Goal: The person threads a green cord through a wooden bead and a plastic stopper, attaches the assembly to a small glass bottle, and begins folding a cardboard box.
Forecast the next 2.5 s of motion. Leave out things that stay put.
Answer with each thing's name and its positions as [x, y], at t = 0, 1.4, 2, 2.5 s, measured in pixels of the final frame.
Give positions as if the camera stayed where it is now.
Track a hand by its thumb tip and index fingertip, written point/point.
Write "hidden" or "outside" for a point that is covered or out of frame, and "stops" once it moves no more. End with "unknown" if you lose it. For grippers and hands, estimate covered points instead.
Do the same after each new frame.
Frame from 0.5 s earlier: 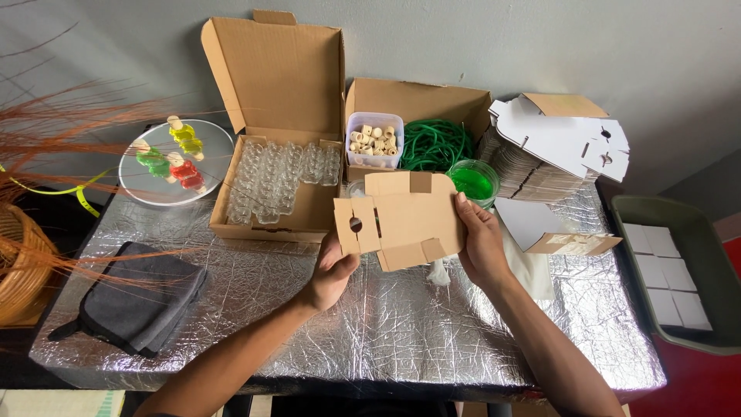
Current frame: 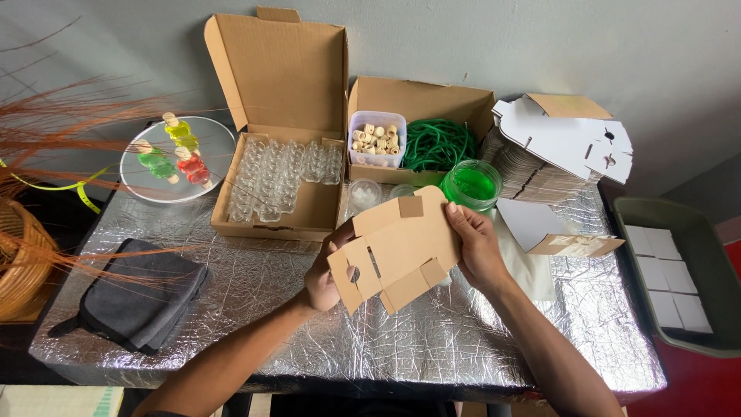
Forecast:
brown die-cut cardboard box blank: [397, 248] [391, 228] stops
left hand: [336, 245]/[361, 212] [367, 234]/[363, 223] [369, 235]/[356, 199] [369, 235]/[359, 195]
right hand: [450, 202]/[439, 219] [444, 218]/[429, 209] [416, 229]/[415, 208] [417, 227]/[419, 191]

